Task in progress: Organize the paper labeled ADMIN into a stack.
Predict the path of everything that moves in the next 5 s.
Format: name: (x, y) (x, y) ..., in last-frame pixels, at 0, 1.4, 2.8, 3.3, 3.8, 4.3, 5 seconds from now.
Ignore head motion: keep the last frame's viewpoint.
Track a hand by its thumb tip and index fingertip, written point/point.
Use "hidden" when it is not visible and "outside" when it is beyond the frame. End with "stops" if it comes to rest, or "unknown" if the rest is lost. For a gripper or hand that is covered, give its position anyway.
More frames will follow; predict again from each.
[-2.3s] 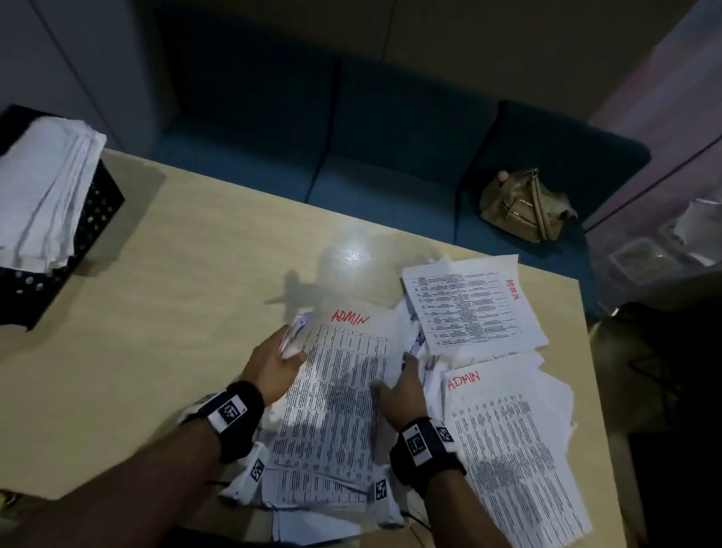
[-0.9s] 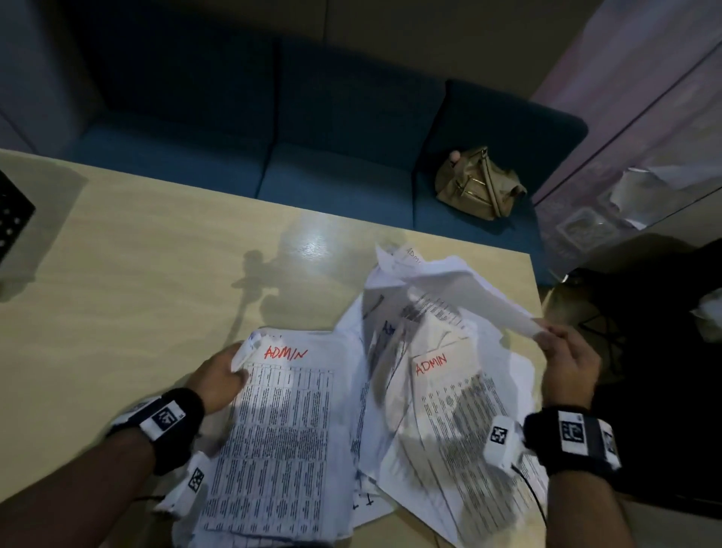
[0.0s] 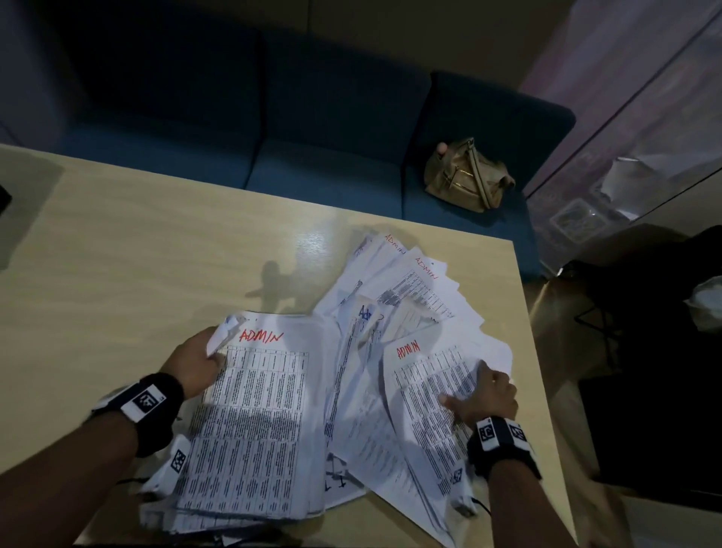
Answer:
thick stack of ADMIN papers: (254, 424) (222, 423) (246, 433) (250, 432) (247, 433) (244, 432) (253, 431)
sheet with small red ADMIN label: (438, 407) (306, 356) hidden hidden hidden hidden hidden
sheets with black ADMIN label: hidden (448, 395) (424, 414) (395, 418) (380, 407) (382, 417) (441, 371)
left hand: (216, 357)/(232, 331) (225, 337)/(229, 313) (220, 370)/(225, 334) (215, 375)/(228, 341) (214, 375)/(227, 343) (214, 374)/(228, 340) (211, 361)/(219, 341)
right hand: (440, 394)/(486, 361) (342, 328)/(348, 331) (449, 396)/(488, 399) (454, 397)/(461, 395) (424, 377)/(468, 380) (435, 376)/(444, 363) (482, 328)/(495, 330)

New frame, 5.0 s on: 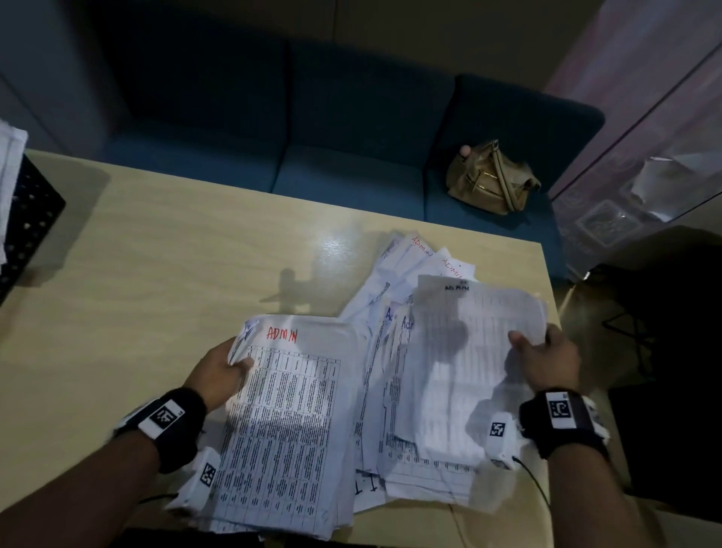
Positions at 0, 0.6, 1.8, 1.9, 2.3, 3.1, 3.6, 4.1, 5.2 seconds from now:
thick stack of ADMIN papers: (288, 427) (252, 393) (276, 421) (276, 422) (277, 420) (276, 419) (268, 401) (274, 392) (262, 416)
sheets with black ADMIN label: (474, 373) (326, 370) hidden hidden hidden hidden hidden hidden hidden
sheets with blue Admin label: hidden (458, 367) (428, 398) (429, 399) (435, 401) (459, 371) (451, 353) (411, 304) hidden
left hand: (248, 359)/(255, 340) (238, 329)/(249, 319) (237, 365)/(246, 330) (236, 363)/(249, 329) (235, 367)/(252, 333) (235, 353)/(238, 333) (220, 337)/(221, 319) (225, 330)/(234, 321) (236, 347)/(254, 311)
right hand: (515, 331)/(528, 333) (370, 298)/(373, 308) (465, 385)/(512, 384) (471, 406)/(523, 397) (493, 412)/(501, 409) (525, 355)/(528, 358) (522, 329)/(521, 325) (474, 296)/(470, 288) (336, 307)/(340, 291)

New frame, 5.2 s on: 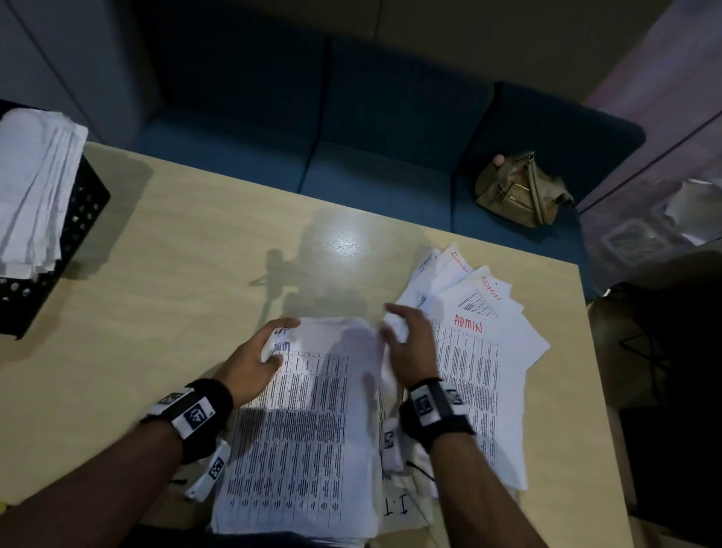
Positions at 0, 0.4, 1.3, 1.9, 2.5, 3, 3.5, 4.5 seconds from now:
thick stack of ADMIN papers: (305, 429) (311, 432) (309, 423) (307, 427) (310, 432) (308, 452) (306, 456) (304, 422)
printed sheets with red ADMIN label: (476, 390) (461, 403) (502, 328) (314, 401) hidden hidden hidden hidden
printed sheets with red ADMIN label: hidden hidden hidden (465, 385) (465, 385) (463, 387) (406, 402) (513, 281)
left hand: (278, 356)/(300, 322) (288, 368)/(287, 333) (275, 358)/(279, 335) (280, 357)/(278, 327) (292, 361)/(295, 338) (279, 376)/(286, 362) (275, 385)/(284, 374) (256, 353)/(259, 343)
right hand: (380, 323)/(384, 306) (484, 424)/(527, 412) (547, 345)/(554, 335) (363, 373)/(392, 346) (370, 329)/(376, 308) (491, 397)/(502, 401) (419, 391)/(435, 380) (551, 273)/(556, 272)

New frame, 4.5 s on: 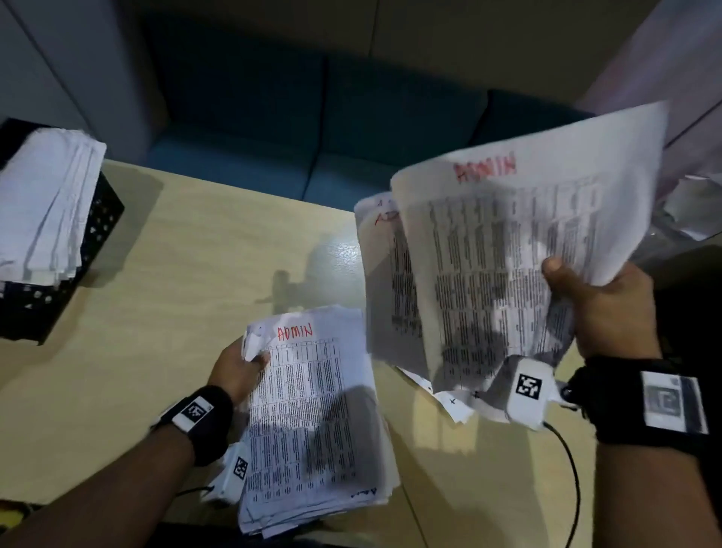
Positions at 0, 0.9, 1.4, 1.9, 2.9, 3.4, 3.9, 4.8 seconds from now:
thick stack of ADMIN papers: (314, 418) (314, 436) (318, 419) (326, 427) (322, 415) (323, 411) (323, 415) (323, 423)
printed sheets with red ADMIN label: (508, 266) (328, 365) hidden hidden hidden hidden hidden hidden
sheets marked ADMIN and I.T: (490, 300) (490, 300) (490, 300) (484, 326) (507, 360) (449, 333) (331, 361) hidden
sheets marked ADMIN and I.T: (438, 275) (438, 275) (438, 275) (438, 275) (438, 275) (438, 275) (438, 275) (465, 341)
left hand: (266, 352)/(268, 343) (270, 348)/(261, 319) (283, 344)/(294, 312) (302, 355)/(298, 319) (280, 350)/(285, 327) (285, 327)/(286, 315) (297, 341)/(273, 311) (302, 353)/(296, 326)
right hand: (544, 259)/(550, 259) (371, 349)/(393, 327) (354, 324)/(374, 283) (434, 329)/(452, 310) (550, 375)/(554, 386) (486, 345)/(487, 344) (368, 348)/(406, 313) (476, 357)/(521, 348)

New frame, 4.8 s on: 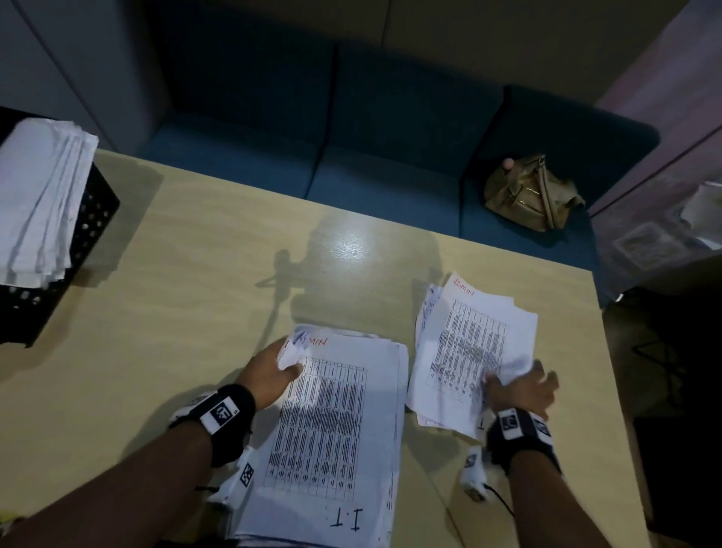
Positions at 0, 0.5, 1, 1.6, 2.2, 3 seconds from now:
thick stack of ADMIN papers: (322, 438) (323, 439) (320, 434) (325, 434) (337, 451) (344, 447)
sheets marked ADMIN and I.T: (472, 353) (489, 366) (473, 359) (451, 308) (350, 394) hidden
left hand: (302, 364)/(296, 334) (297, 368)/(296, 343) (297, 365)/(295, 352) (300, 365)/(290, 348) (326, 358)/(307, 320) (331, 364)/(326, 325)
right hand: (483, 372)/(531, 364) (518, 405)/(555, 384) (516, 377)/(521, 369) (497, 338)/(496, 325) (391, 367)/(413, 352) (384, 360)/(396, 337)

